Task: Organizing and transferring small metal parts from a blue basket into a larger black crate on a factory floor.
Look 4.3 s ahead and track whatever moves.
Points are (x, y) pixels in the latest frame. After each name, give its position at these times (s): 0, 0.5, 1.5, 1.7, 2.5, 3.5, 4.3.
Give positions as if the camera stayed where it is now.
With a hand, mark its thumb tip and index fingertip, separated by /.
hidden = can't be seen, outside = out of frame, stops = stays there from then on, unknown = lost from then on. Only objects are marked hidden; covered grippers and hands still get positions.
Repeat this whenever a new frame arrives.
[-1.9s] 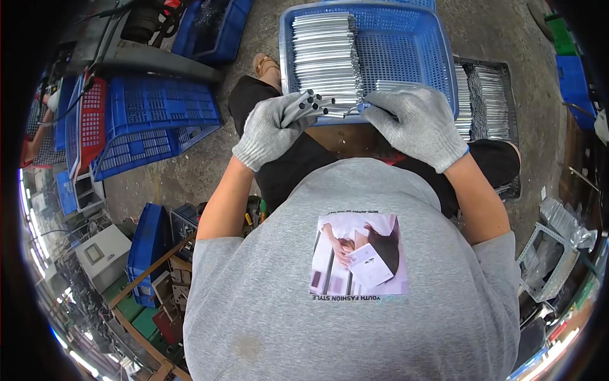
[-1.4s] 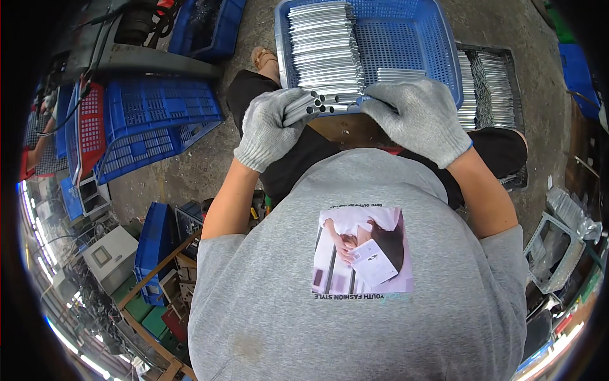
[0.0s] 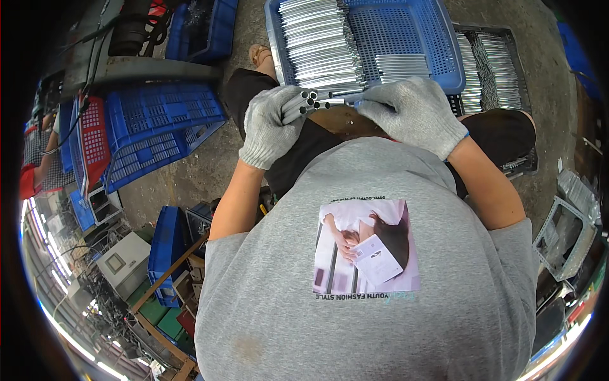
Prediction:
bunch of silver metal tubes: (300, 105) (321, 72) (312, 87) (316, 98) (318, 107) (327, 74) (319, 85)
small blue deburring tool: (357, 101) (379, 81) (376, 92) (372, 97) (371, 101) (386, 83) (383, 93)
left hand: (301, 117)/(311, 98) (322, 84)/(320, 76) (320, 105)/(322, 89) (318, 111)/(328, 95) (319, 109)/(334, 95) (323, 86)/(326, 74) (319, 100)/(328, 86)
right hand: (370, 104)/(376, 102) (385, 87)/(391, 87) (386, 101)/(393, 99) (386, 102)/(391, 99) (386, 102)/(389, 102) (391, 89)/(396, 95) (393, 100)/(396, 99)

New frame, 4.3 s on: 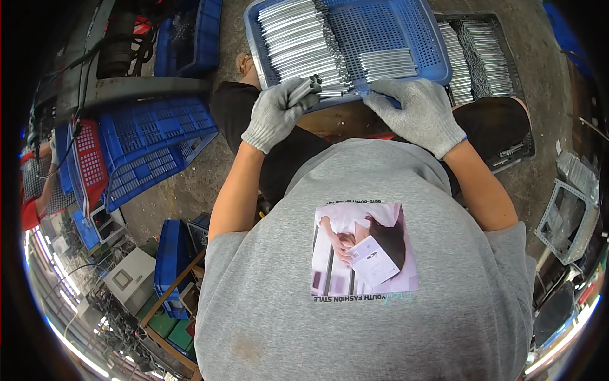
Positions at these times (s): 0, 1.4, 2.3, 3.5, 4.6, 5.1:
bunch of silver metal tubes: (302, 90) (305, 107) (314, 67) (314, 100) (313, 106) (313, 64)
small blue deburring tool: (364, 93) (356, 96) (369, 89) (358, 102) (354, 104) (364, 92)
left hand: (303, 105)/(311, 91) (304, 113)/(314, 97) (307, 76)/(304, 68) (315, 109)/(322, 95) (314, 111)/(322, 95) (306, 74)/(305, 67)
right hand: (375, 100)/(379, 97) (370, 100)/(373, 96) (375, 96)/(382, 94) (374, 106)/(378, 108) (364, 106)/(374, 113) (370, 95)/(378, 99)

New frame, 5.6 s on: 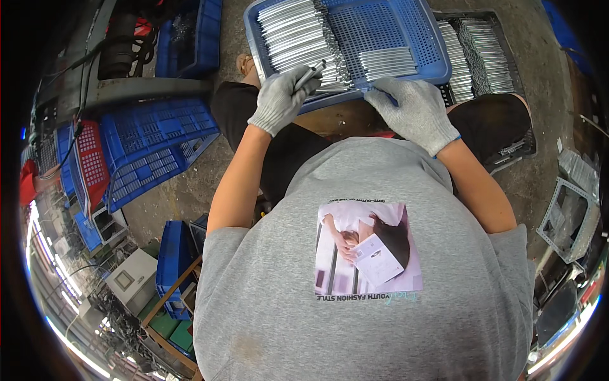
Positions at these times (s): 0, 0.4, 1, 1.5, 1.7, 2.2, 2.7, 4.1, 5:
bunch of silver metal tubes: (308, 76) (314, 91) (318, 99) (317, 102) (317, 100) (307, 67) (311, 67) (316, 97) (317, 108)
small blue deburring tool: (365, 90) (361, 98) (361, 94) (359, 94) (359, 98) (365, 87) (366, 92) (360, 98) (359, 107)
left hand: (307, 86)/(314, 78) (311, 105)/(317, 94) (319, 103)/(323, 90) (314, 108)/(322, 92) (315, 108)/(321, 92) (301, 74)/(301, 68) (304, 74)/(305, 64) (306, 108)/(320, 95) (322, 110)/(322, 99)
right hand: (373, 94)/(381, 102) (373, 102)/(379, 104) (374, 99)/(379, 102) (373, 98)/(379, 102) (368, 101)/(380, 108) (372, 90)/(382, 100) (376, 98)/(382, 102) (374, 103)/(379, 104) (375, 106)/(381, 107)

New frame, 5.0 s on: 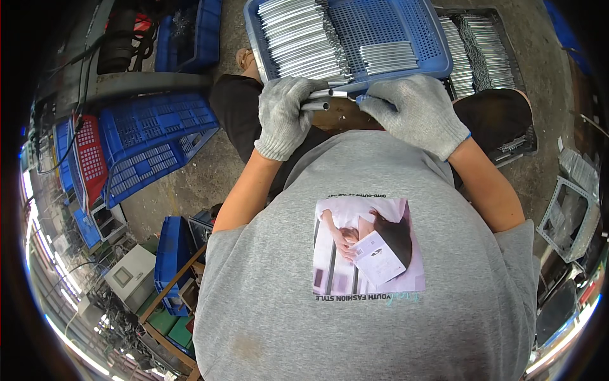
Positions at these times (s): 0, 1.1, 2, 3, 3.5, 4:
bunch of silver metal tubes: (317, 99) (319, 64) (327, 98) (330, 102) (328, 98) (321, 70)
small blue deburring tool: (360, 98) (366, 83) (364, 91) (363, 92) (361, 92) (368, 87)
left hand: (322, 101)/(323, 90) (315, 68)/(311, 61) (329, 101)/(335, 87) (320, 100)/(334, 86) (321, 98)/(330, 83) (315, 73)/(320, 62)

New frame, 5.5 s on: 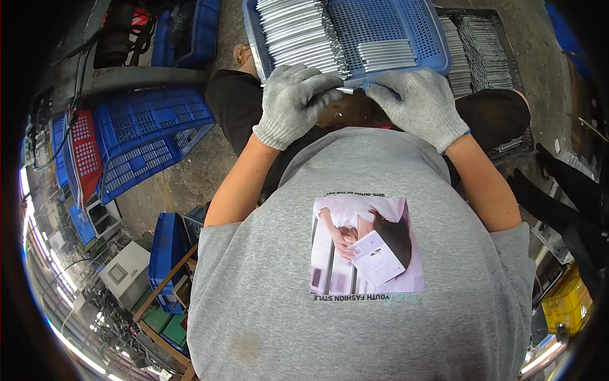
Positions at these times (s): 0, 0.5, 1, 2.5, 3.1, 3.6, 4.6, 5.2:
bunch of silver metal tubes: (338, 90) (338, 89) (329, 75) hidden hidden hidden hidden hidden
bunch of silver metal tubes: (386, 55) (386, 55) (386, 55) (369, 54) (382, 68) (393, 56) (308, 48) (262, 100)
small blue deburring tool: (366, 86) (365, 85) (365, 74) (430, 29) (421, 30) (433, 32) hidden (333, 74)
left hand: (340, 97)/(337, 83) (339, 97)/(337, 84) (329, 83)/(326, 72) (370, 54)/(368, 37) (389, 78)/(377, 68) (401, 72)/(389, 53) (328, 63)/(327, 44) (266, 109)/(274, 87)
right hand: (378, 91)/(382, 93) (378, 89)/(379, 88) (374, 77)/(378, 78) (431, 31)/(433, 45) (425, 33)/(426, 39) (436, 36)/(435, 40) (344, 95)/(344, 89) (345, 76)/(342, 66)

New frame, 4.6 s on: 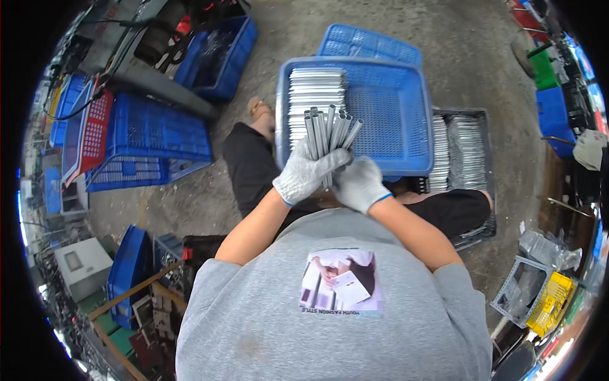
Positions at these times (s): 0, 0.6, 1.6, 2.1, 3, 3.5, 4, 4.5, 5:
bunch of silver metal tubes: (328, 136) (282, 167) (291, 186) (290, 188) (292, 182) (309, 151) (299, 152) (302, 167) (302, 175)
small blue deburring tool: hidden (344, 166) (338, 169) (336, 169) (339, 168) (365, 159) (354, 169) (350, 172) (348, 171)
left hand: (343, 156)/(346, 139) (280, 176)/(293, 160) (284, 181)/(298, 165) (284, 184)/(296, 167) (287, 177)/(298, 164) (306, 157)/(316, 146) (296, 168)/(304, 157) (302, 175)/(308, 163) (303, 176)/(313, 165)
right hand: (341, 178)/(342, 173) (353, 170)/(352, 161) (348, 171)/(350, 171) (346, 173)/(347, 170) (346, 174)/(347, 173) (370, 160)/(372, 168) (363, 174)/(365, 173) (360, 178)/(361, 177) (360, 176)/(360, 176)

